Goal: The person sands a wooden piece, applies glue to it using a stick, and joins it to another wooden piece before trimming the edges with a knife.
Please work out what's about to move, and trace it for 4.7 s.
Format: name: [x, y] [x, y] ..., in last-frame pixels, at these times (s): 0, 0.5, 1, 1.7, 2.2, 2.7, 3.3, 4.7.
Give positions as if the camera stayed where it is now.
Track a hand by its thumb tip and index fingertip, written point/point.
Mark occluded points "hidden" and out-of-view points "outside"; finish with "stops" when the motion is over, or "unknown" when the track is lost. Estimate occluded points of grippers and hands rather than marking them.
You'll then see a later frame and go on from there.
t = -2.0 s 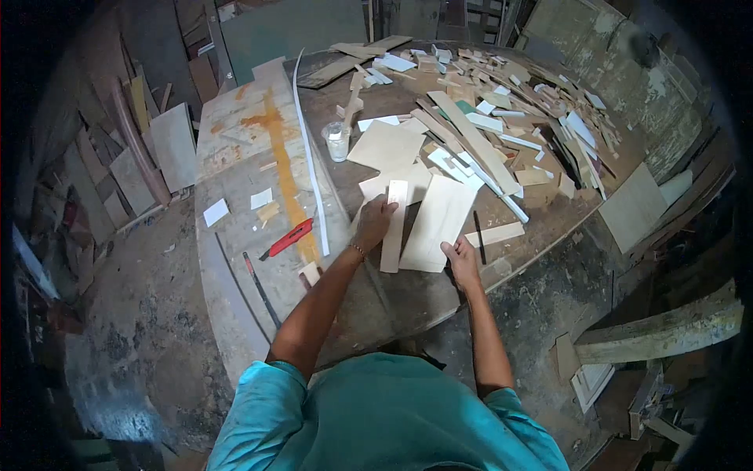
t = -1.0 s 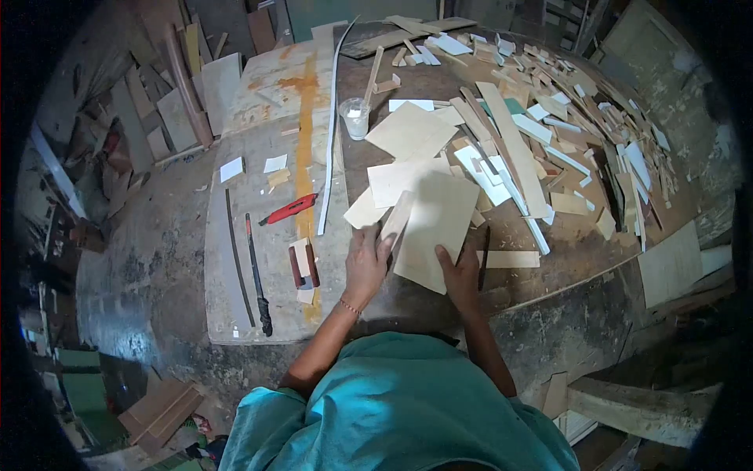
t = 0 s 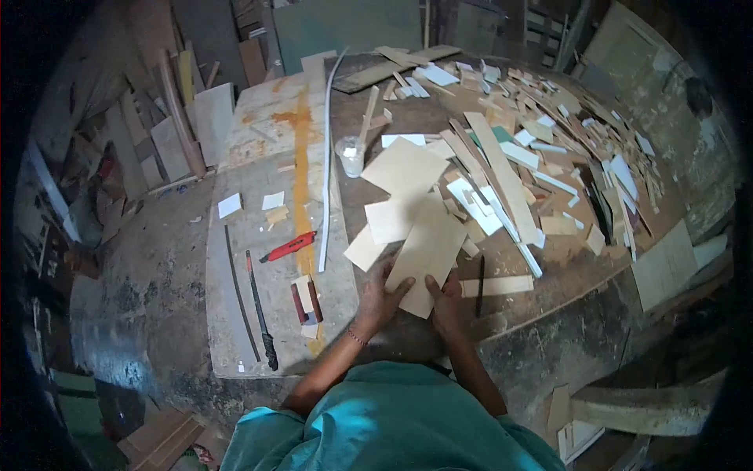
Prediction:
wide rectangular plywood panel: [427, 254] [398, 270] [396, 265] [396, 265] [396, 265] [396, 265] [396, 265] [408, 234]
long wooden glue stick: [367, 118] [367, 118] [366, 120] [378, 134] [373, 137] [390, 121] [394, 139] [462, 269]
left hand: [406, 277]/[393, 259] [381, 264]/[377, 249] [364, 164]/[326, 147] [366, 161]/[348, 150] [363, 172]/[348, 157] [360, 164]/[337, 152] [351, 214]/[334, 212] [380, 261]/[376, 256]
right hand: [427, 277]/[434, 266] [412, 180]/[432, 167] [356, 127]/[365, 123] [368, 139]/[367, 137] [365, 142]/[365, 141] [384, 122]/[383, 124] [410, 130]/[403, 136] [477, 265]/[467, 262]

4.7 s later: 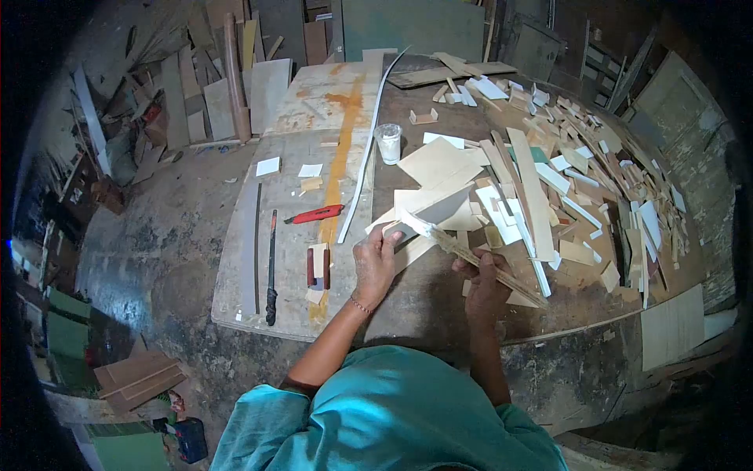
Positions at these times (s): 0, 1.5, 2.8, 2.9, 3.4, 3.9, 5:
long wooden glue stick: [471, 257] [459, 254] [469, 251] [459, 254] [450, 261] [445, 264] [421, 273]
left hand: [396, 233]/[394, 228] [392, 225]/[392, 226] [385, 223]/[381, 224] [385, 222]/[383, 222] [385, 221]/[382, 223] [384, 221]/[381, 221] [377, 220]/[380, 221]
right hand: [485, 255]/[477, 251] [465, 253]/[459, 247] [467, 249]/[465, 240] [458, 256]/[458, 243] [447, 260]/[447, 249] [440, 263]/[442, 251] [415, 275]/[415, 262]

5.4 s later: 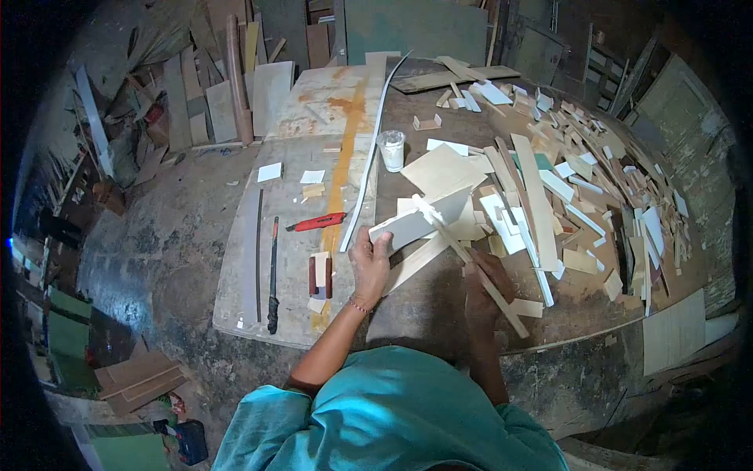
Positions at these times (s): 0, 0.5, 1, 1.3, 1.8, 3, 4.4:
wide rectangular plywood panel: [421, 220] [419, 219] [423, 219] [420, 222] [417, 222] [406, 222] [410, 219]
long wooden glue stick: [471, 265] [475, 266] [450, 273] [476, 260] [465, 268] [472, 255] [504, 245]
left hand: [385, 232]/[384, 235] [384, 231]/[382, 234] [386, 233]/[383, 235] [384, 234]/[383, 234] [382, 233]/[381, 237] [372, 231]/[369, 230] [370, 234]/[370, 232]
right hand: [469, 266]/[471, 252] [474, 264]/[475, 252] [450, 271]/[449, 261] [475, 260]/[479, 248] [458, 267]/[459, 256] [462, 260]/[463, 250] [505, 240]/[504, 233]

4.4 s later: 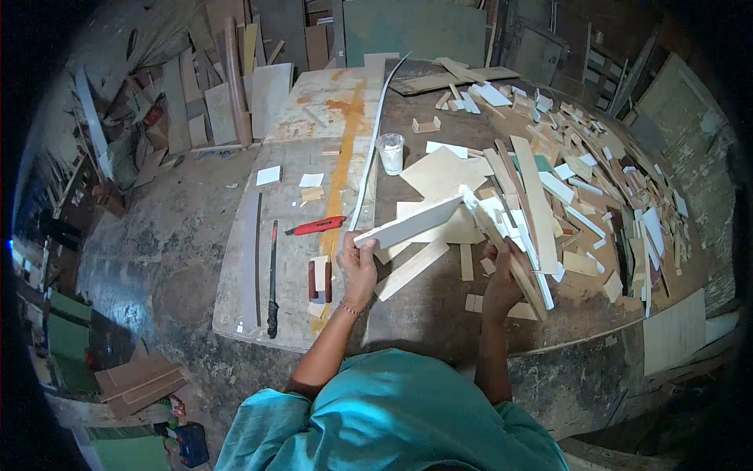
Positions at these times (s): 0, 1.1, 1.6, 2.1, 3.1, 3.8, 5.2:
long wooden glue stick: [504, 250] [463, 269] [499, 248] [506, 243] [472, 253] [438, 266] [446, 268]
right hand: [505, 245]/[504, 238] [460, 269]/[459, 258] [501, 245]/[502, 236] [509, 240]/[508, 234] [478, 256]/[475, 247] [441, 268]/[436, 259] [450, 267]/[444, 260]

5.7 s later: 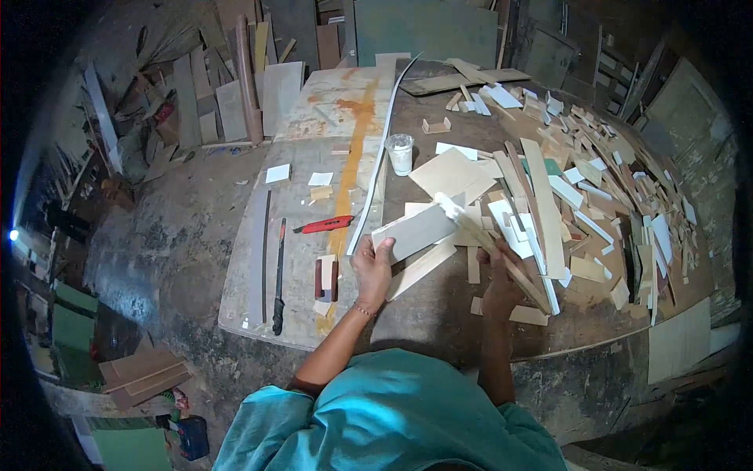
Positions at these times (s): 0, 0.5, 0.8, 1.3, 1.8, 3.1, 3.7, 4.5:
wide rectangular plywood panel: [419, 230] [420, 228] [422, 227] [405, 222] [393, 208] [421, 227] [431, 234] [415, 236]
long wooden glue stick: [494, 251] [469, 264] [464, 259] [490, 212] [426, 126] [416, 119] stops
left hand: [388, 239]/[387, 240] [391, 238]/[390, 239] [391, 240]/[390, 242] [377, 235]/[376, 233] [360, 213]/[361, 208] [396, 242]/[402, 237] [396, 275]/[387, 266] [314, 428]/[323, 356]
right hand: [497, 251]/[496, 243] [467, 266]/[470, 254] [464, 259]/[463, 251] [487, 204]/[488, 201] [409, 125]/[418, 126] [447, 255]/[446, 255] [444, 261]/[447, 268] [421, 259]/[427, 268]

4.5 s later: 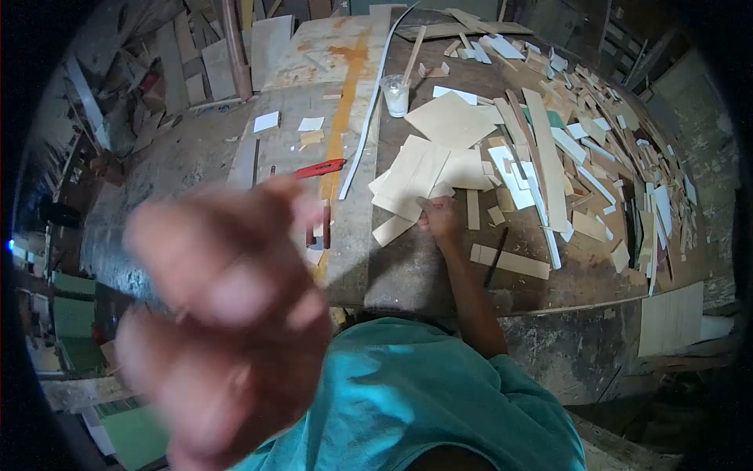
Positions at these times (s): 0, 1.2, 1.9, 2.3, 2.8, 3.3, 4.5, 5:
narrow plywood strip: [408, 218] [411, 218] [363, 252] [267, 242] [257, 205] [262, 220] [220, 200] [228, 210]
dark red and tan sanding block: [319, 226] [319, 226] [319, 226] [314, 219] [304, 206] [317, 226] [248, 196] [269, 191]
left hand: [283, 400]/[279, 281] [384, 252]/[377, 230] [380, 230]/[384, 225] [263, 223]/[281, 210] [272, 200]/[275, 184] [286, 225]/[296, 201] [249, 191]/[247, 190] [255, 208]/[254, 203]
right hand: [418, 202]/[424, 212] [450, 198]/[457, 195] [390, 216]/[390, 205] [311, 232]/[320, 210] [287, 222]/[315, 195] [288, 223]/[324, 205] [228, 199]/[249, 187] [249, 192]/[268, 188]

